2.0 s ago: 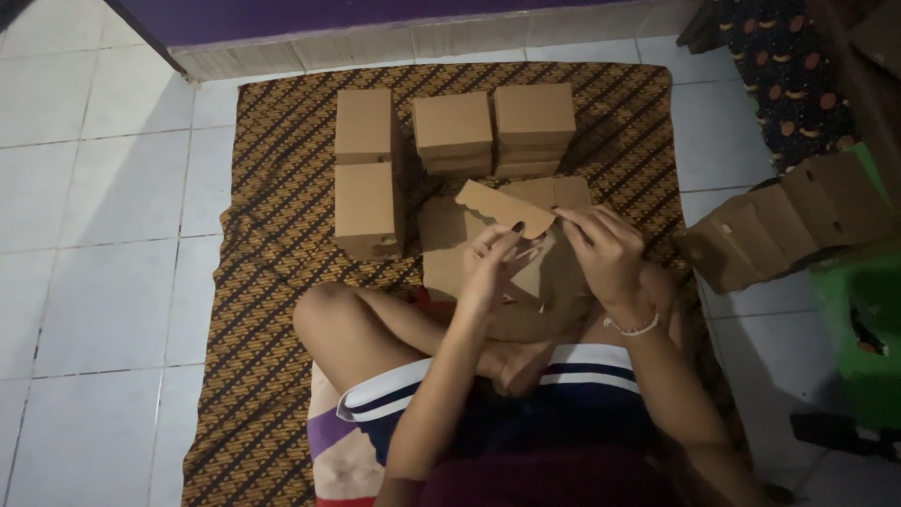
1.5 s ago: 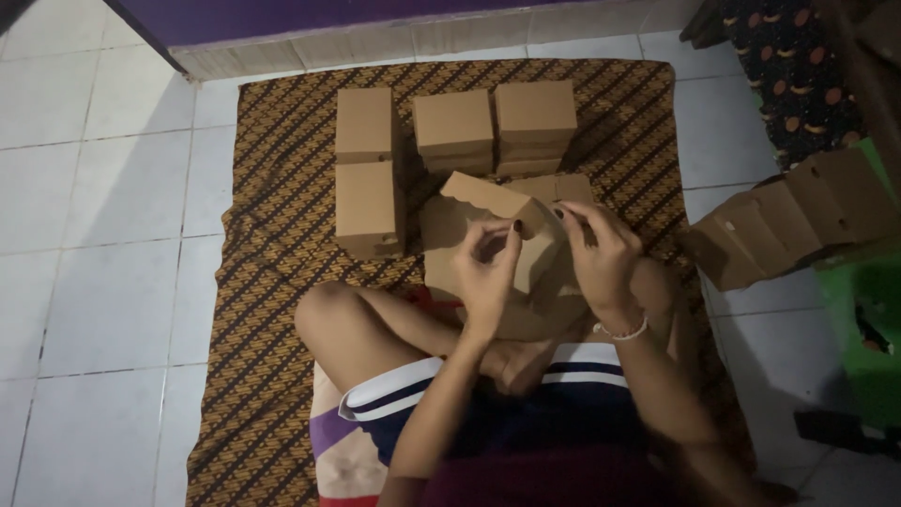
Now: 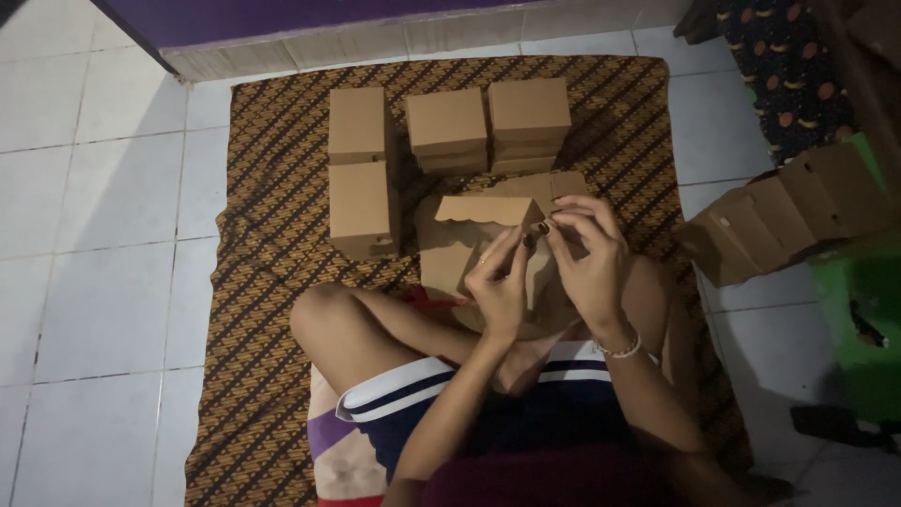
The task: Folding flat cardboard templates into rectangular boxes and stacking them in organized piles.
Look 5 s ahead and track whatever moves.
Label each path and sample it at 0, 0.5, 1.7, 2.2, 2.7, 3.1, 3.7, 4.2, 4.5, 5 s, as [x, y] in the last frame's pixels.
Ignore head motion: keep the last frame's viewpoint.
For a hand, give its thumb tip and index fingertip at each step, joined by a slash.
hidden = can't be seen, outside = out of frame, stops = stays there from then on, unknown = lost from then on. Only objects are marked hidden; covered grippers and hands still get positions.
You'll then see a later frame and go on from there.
brown cardboard box with hinged lid: [510, 253] [506, 256] [511, 224] [518, 225] [519, 225] [511, 230] [498, 252] [494, 251] [492, 249] [512, 257]
left hand: [524, 241]/[515, 223] [527, 244]/[519, 226] [510, 232]/[503, 219] [419, 241]/[394, 224] [438, 279]/[460, 260] [444, 252]/[468, 244] [448, 249]/[467, 245] [448, 234]/[470, 234] [443, 235]/[466, 231] [496, 284]/[498, 278]
right hand: [546, 221]/[551, 219] [540, 225]/[547, 221] [529, 252]/[536, 216] [563, 223]/[622, 172] [570, 225]/[640, 176] [561, 263]/[598, 206] [548, 283]/[538, 251] [556, 281]/[536, 254] [549, 281]/[527, 264] [529, 288]/[529, 222]

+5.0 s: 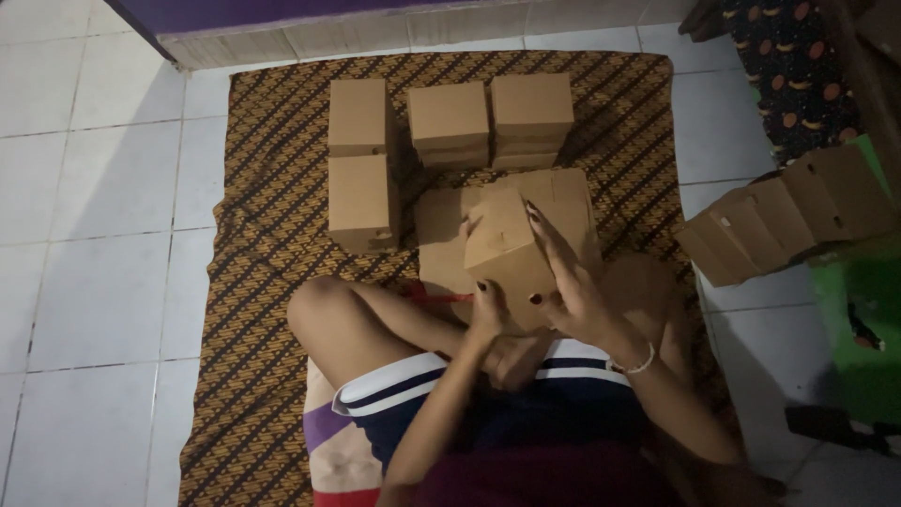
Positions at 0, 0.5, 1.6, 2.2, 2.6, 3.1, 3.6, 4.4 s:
brown cardboard box with hinged lid: [510, 253] [510, 255] [464, 270] [372, 166] [348, 182] [349, 186] stops
left hand: [493, 279]/[494, 273] [488, 280]/[496, 273] [441, 307]/[396, 294] [344, 291]/[309, 287] [345, 288]/[325, 289] [345, 289]/[325, 286] [345, 290]/[325, 286] [339, 296]/[321, 295]
right hand: [527, 286]/[529, 219] [507, 311]/[525, 236] [482, 304]/[505, 292] [410, 176]/[425, 162] [376, 177]/[389, 154] [376, 188]/[388, 170] [377, 190]/[390, 167] [552, 259]/[582, 243]

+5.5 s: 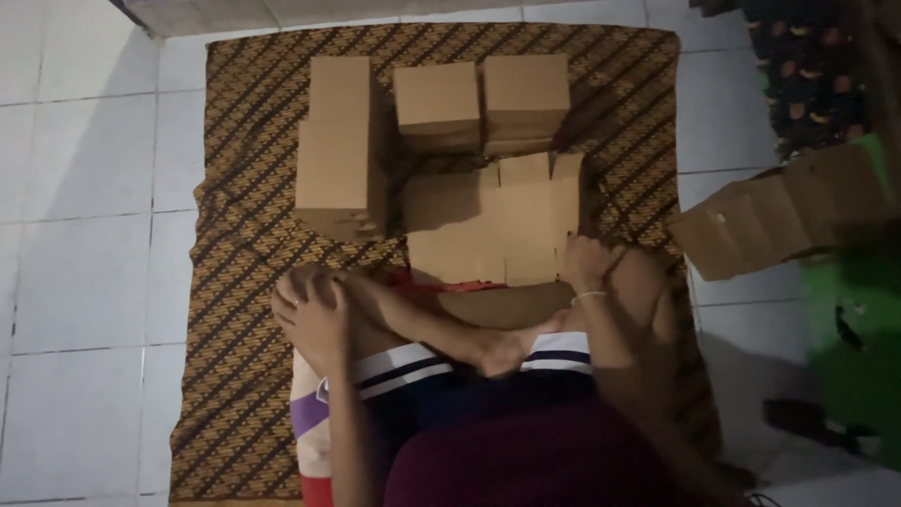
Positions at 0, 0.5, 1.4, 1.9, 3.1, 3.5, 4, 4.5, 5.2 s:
brown die-cut cardboard template: [498, 221] [464, 237] [416, 286] [436, 259] [427, 213] [415, 193] [431, 170] [397, 154] [445, 206]
brown die-cut cardboard template: hidden hidden [433, 275] [430, 261] [449, 251] [448, 251] [459, 249] [469, 264] [504, 340]
left hand: [336, 285]/[315, 281] [339, 288]/[318, 284] [366, 294]/[342, 280] [461, 301]/[453, 237] [397, 252]/[434, 191] [428, 155]/[432, 153] [455, 136]/[443, 115] [364, 98]/[390, 37] [389, 186]/[440, 106]
right hand: [573, 231]/[573, 257] [555, 258]/[559, 276] [504, 307]/[504, 290] [470, 355]/[465, 332] [461, 249]/[460, 240] [441, 255]/[454, 247] [453, 214]/[469, 209] [479, 242]/[485, 222] [574, 179]/[591, 122]

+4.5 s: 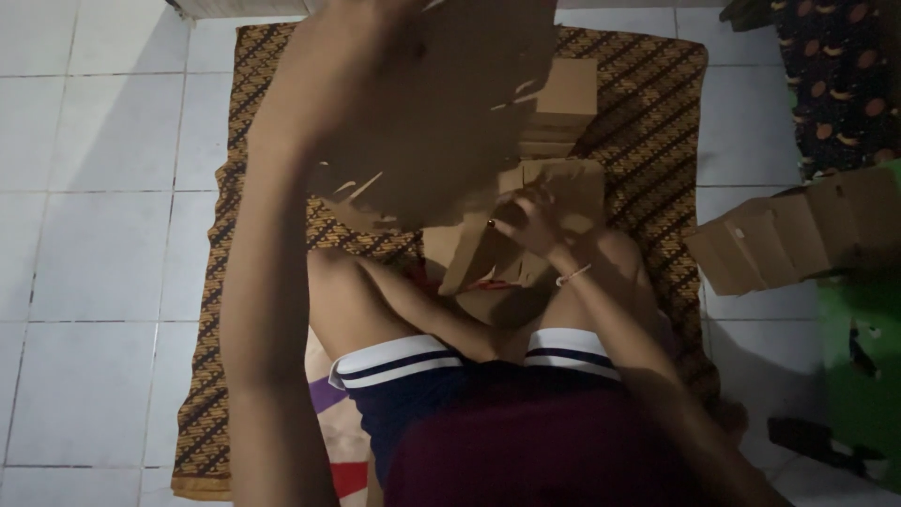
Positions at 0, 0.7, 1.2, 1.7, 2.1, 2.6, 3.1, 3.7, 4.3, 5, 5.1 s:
brown die-cut cardboard template: [429, 120] [481, 159] [510, 176] [522, 193] [561, 168] [556, 174] [554, 178] [543, 180] [531, 180] [531, 177] [533, 173]
brown die-cut cardboard template: [486, 242] [544, 283] stops
left hand: [402, 58]/outside [424, 145]/[484, 64] [451, 116]/[455, 73] [492, 188]/[487, 206] [533, 197]/[538, 177] [558, 209]/[554, 189] [557, 222]/[555, 198] [554, 221]/[552, 198] [543, 216]/[537, 194] [541, 214]/[535, 189] [539, 213]/[530, 188]
right hand: [495, 225]/[501, 205] [603, 157]/[626, 99] [608, 167]/[620, 157] [584, 196]/[593, 197] [644, 172]/[650, 175] [600, 191]/[611, 198] [597, 197]/[603, 204] [583, 201]/[593, 202] [561, 205]/[566, 203] [551, 217]/[550, 210] [549, 224]/[547, 217]

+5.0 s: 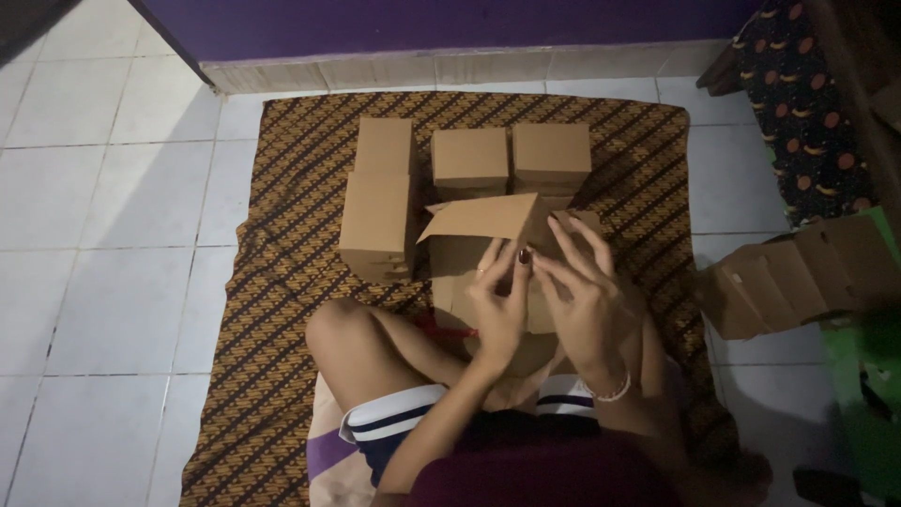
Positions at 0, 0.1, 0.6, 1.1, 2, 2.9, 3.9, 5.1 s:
brown die-cut cardboard template: [517, 225] [519, 222] [537, 224] [574, 247] [614, 268] [623, 258] [540, 245] [520, 242]
left hand: [527, 258]/[521, 236] [526, 258]/[517, 236] [540, 262]/[533, 247] [464, 240]/[493, 236] [572, 281]/[579, 283] [608, 270]/[615, 265] [581, 244]/[588, 250] [571, 235]/[580, 251]
right hand: [536, 261]/[535, 255] [535, 267]/[533, 261] [550, 267]/[589, 217] [619, 303]/[662, 226] [556, 257]/[570, 244] [628, 208]/[633, 210] [617, 238]/[623, 236] [605, 229]/[616, 228]

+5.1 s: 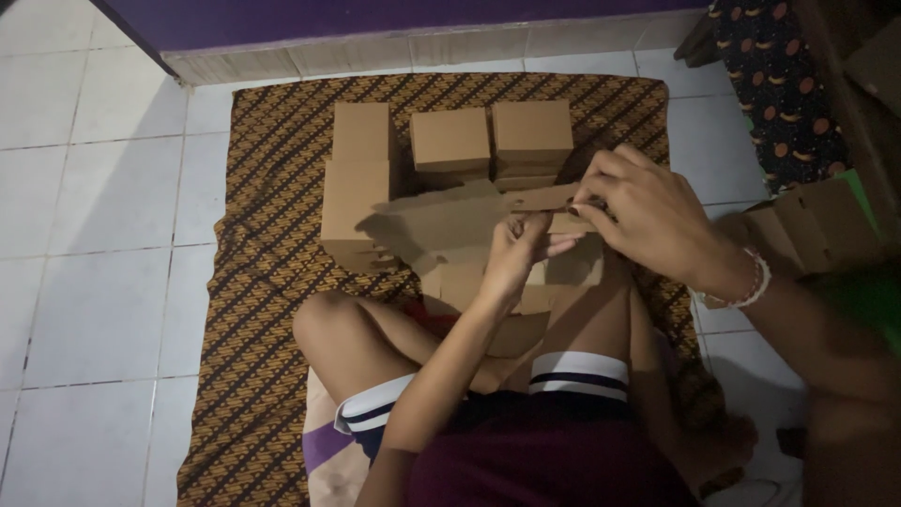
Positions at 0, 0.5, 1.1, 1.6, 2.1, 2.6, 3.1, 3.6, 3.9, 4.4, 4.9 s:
brown die-cut cardboard template: [500, 225] [499, 223] [501, 222] [514, 219] [527, 222] [534, 226] [543, 260] [559, 246] [562, 236] [556, 218] [562, 212]
left hand: [550, 215]/[561, 231] [547, 214]/[556, 220] [545, 219]/[554, 224] [551, 227]/[566, 229] [566, 232]/[575, 239] [583, 258]/[586, 264] [585, 257]/[571, 240] [488, 206]/[525, 238] [515, 234]/[531, 244] [524, 215]/[528, 198] [563, 221]/[555, 214]
right hand: [583, 207]/[594, 206] [573, 197]/[590, 195] [566, 209]/[585, 203] [592, 218]/[612, 215] [630, 241]/[611, 229] [594, 239]/[572, 221] [597, 227]/[588, 222] [589, 230]/[593, 229] [621, 210]/[608, 212] [621, 188]/[613, 190] [592, 181]/[596, 188]

